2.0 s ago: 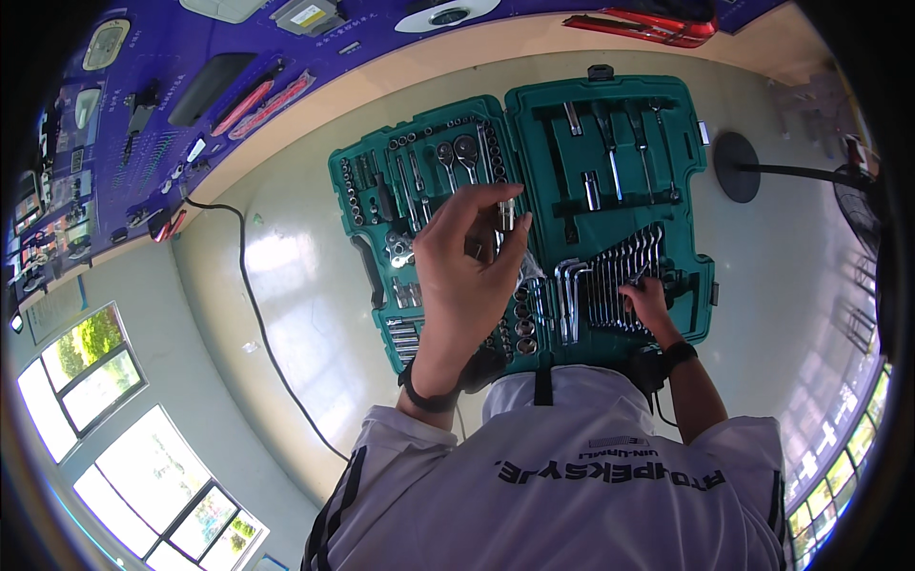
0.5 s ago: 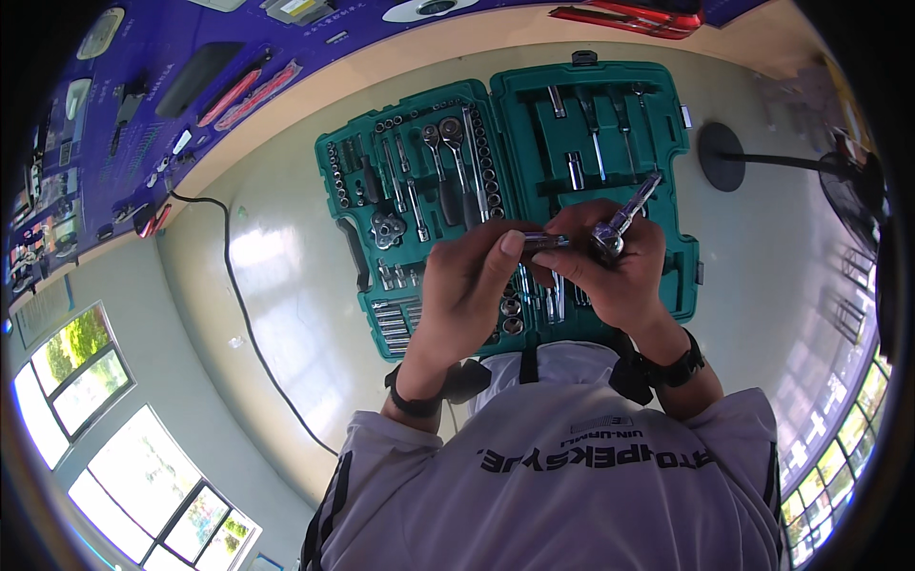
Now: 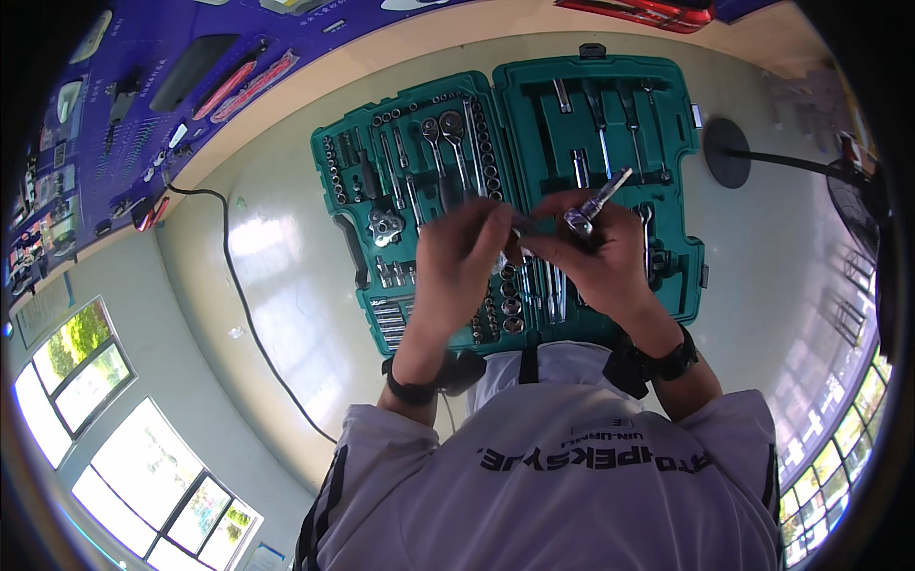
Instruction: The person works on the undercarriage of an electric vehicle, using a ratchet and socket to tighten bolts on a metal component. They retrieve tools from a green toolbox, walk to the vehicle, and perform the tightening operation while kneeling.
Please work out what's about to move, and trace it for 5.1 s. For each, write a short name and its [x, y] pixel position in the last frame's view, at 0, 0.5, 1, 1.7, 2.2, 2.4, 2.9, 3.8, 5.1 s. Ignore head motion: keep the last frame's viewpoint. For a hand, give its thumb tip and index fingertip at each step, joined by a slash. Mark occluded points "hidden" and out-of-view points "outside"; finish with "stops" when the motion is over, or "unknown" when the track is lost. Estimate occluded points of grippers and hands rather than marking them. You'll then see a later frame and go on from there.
small chrome ratchet: [582, 220] [597, 250] [602, 244] [607, 246] [608, 256] [584, 278] [511, 453] [493, 376] [476, 207]
small chrome socket: [520, 226] [416, 111] [409, 100] hidden hidden hidden hidden hidden hidden
left hand: [499, 204]/[509, 219] [425, 111]/[419, 109] [417, 106]/[410, 100] [412, 109]/[409, 99] [430, 112]/[426, 99] [546, 221]/[553, 213] [467, 346]/[476, 354] [482, 361]/[483, 359] [386, 306]/[390, 304]
right hand: [534, 238]/[537, 217] [581, 260]/[587, 267] [587, 254]/[594, 265] [587, 257]/[596, 269] [590, 265]/[596, 275] [570, 281]/[571, 295] [508, 427]/[533, 441] [494, 362]/[495, 345] [468, 203]/[498, 188]

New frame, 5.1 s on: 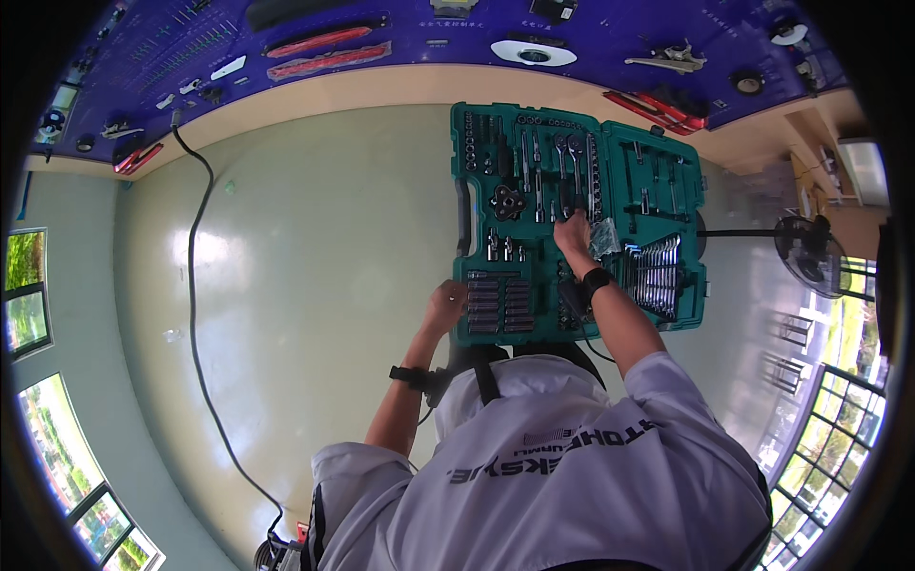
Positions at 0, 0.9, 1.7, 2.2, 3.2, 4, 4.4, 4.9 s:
small chrome ratchet: [570, 214] [553, 156] [546, 161] stops
medium ratchet with dark grip: [562, 174] hidden [558, 170] [625, 151] [671, 298] [662, 292] stops
left hand: [465, 289]/[464, 292] [442, 339]/[443, 335] [413, 383]/[413, 378] [426, 348]/[430, 342] [571, 190]/[560, 174] [566, 169]/[560, 142] [571, 182]/[566, 153] [575, 248]/[579, 224]
right hand: [552, 215]/[574, 210] [545, 154]/[558, 160] [542, 172]/[556, 179] [606, 167]/[607, 175] [655, 297]/[650, 305] [652, 280]/[641, 289] [654, 278]/[644, 291] [657, 274]/[647, 288]

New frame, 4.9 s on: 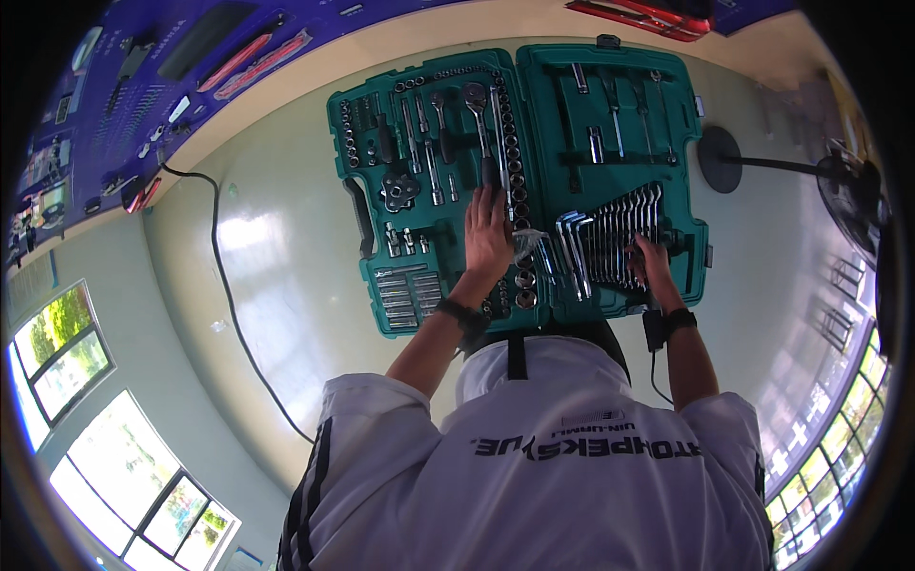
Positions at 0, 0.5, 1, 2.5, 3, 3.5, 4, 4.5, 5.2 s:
medium ratchet with dark grip: [639, 260] [640, 258] [635, 250] [641, 261] [640, 263] [641, 261] [637, 259] [637, 281] [634, 282]
left hand: [502, 221]/[501, 191] [484, 257]/[480, 232] [486, 290]/[480, 256] [433, 153]/[422, 124] [459, 123]/[446, 92] [449, 129]/[438, 96] [457, 112]/[448, 77] [455, 114]/[444, 79] [445, 106]/[435, 78]
right hand: [638, 234]/[628, 251] [639, 230]/[631, 248] [633, 227]/[627, 242] [623, 254]/[642, 248] [623, 260]/[641, 252] [623, 258]/[641, 249] [619, 254]/[639, 245] [613, 249]/[629, 252] [606, 249]/[620, 253]

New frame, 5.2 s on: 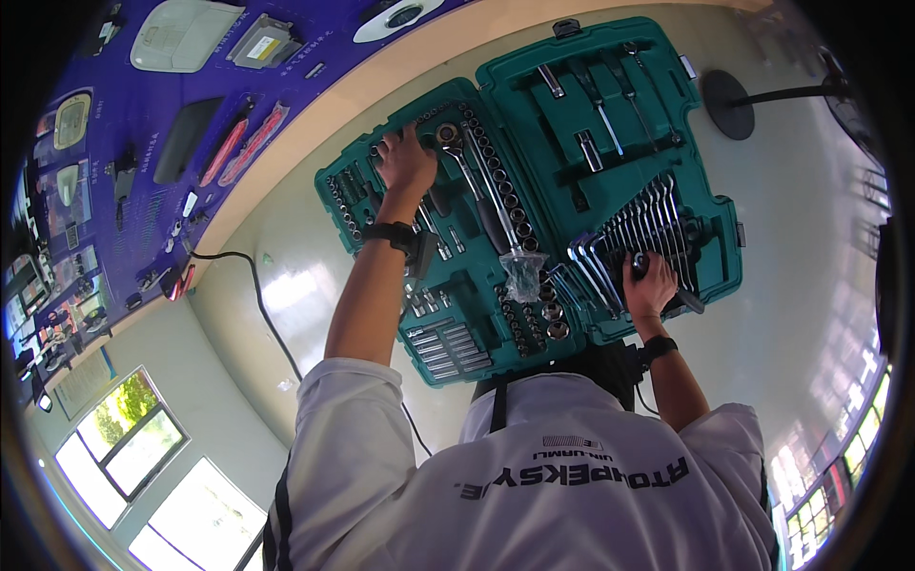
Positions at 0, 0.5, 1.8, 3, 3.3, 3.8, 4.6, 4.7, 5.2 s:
small chrome socket: hidden hidden [412, 124] [413, 113] [418, 121] [415, 162] [416, 200] [432, 205] [451, 180]
left hand: [426, 151]/[407, 125] [419, 127]/[410, 117] [413, 123]/[412, 124] [410, 114]/[406, 109] [403, 124]/[412, 120] [405, 170]/[412, 159] [399, 207]/[410, 201] [425, 212]/[426, 206] [445, 183]/[442, 177]

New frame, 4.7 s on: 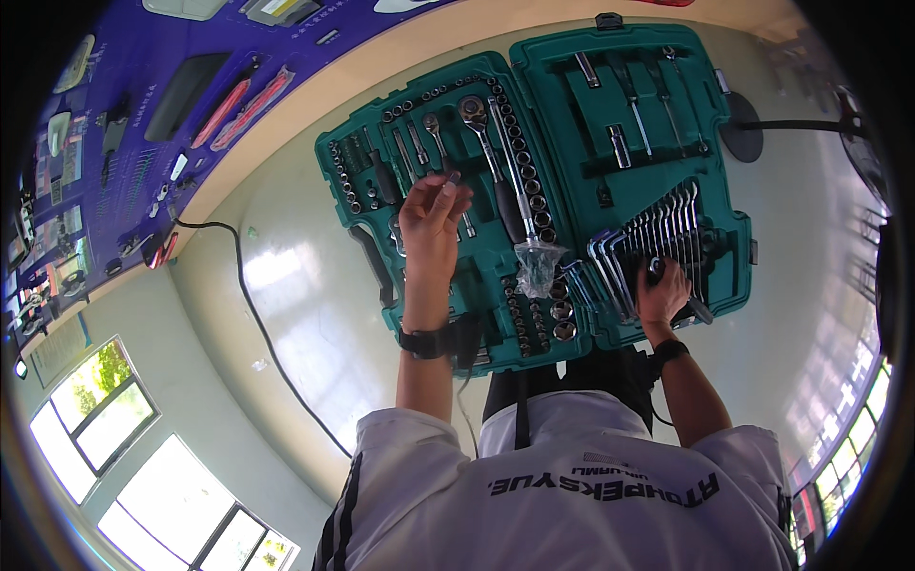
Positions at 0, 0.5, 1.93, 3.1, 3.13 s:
medium ratchet with dark grip: [679, 290] [679, 292] [540, 211] hidden hidden
small chrome socket: [452, 178] [471, 157] hidden hidden hidden
left hand: [444, 185]/[444, 179] [464, 160]/[461, 153] [542, 387]/[535, 375] [592, 483]/[591, 478] [587, 487]/[586, 482]
right hand: [647, 261]/[662, 260] [645, 261]/[660, 262] [508, 185]/[510, 167] [470, 411]/[474, 401] [471, 418]/[476, 408]

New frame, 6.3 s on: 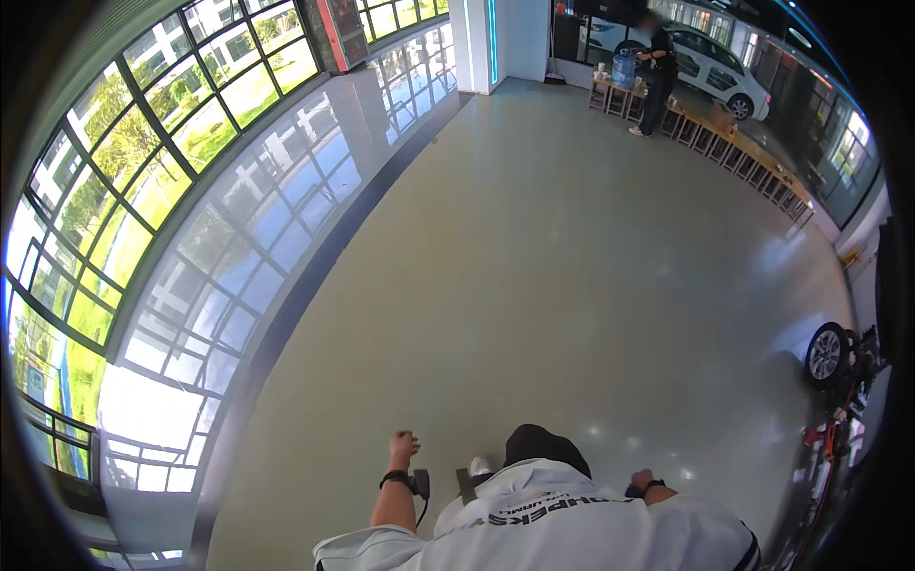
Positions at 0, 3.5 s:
left hand: [411, 429]/[414, 428] [413, 33]/[413, 35]
right hand: [629, 488]/[632, 482] [459, 26]/[459, 27]

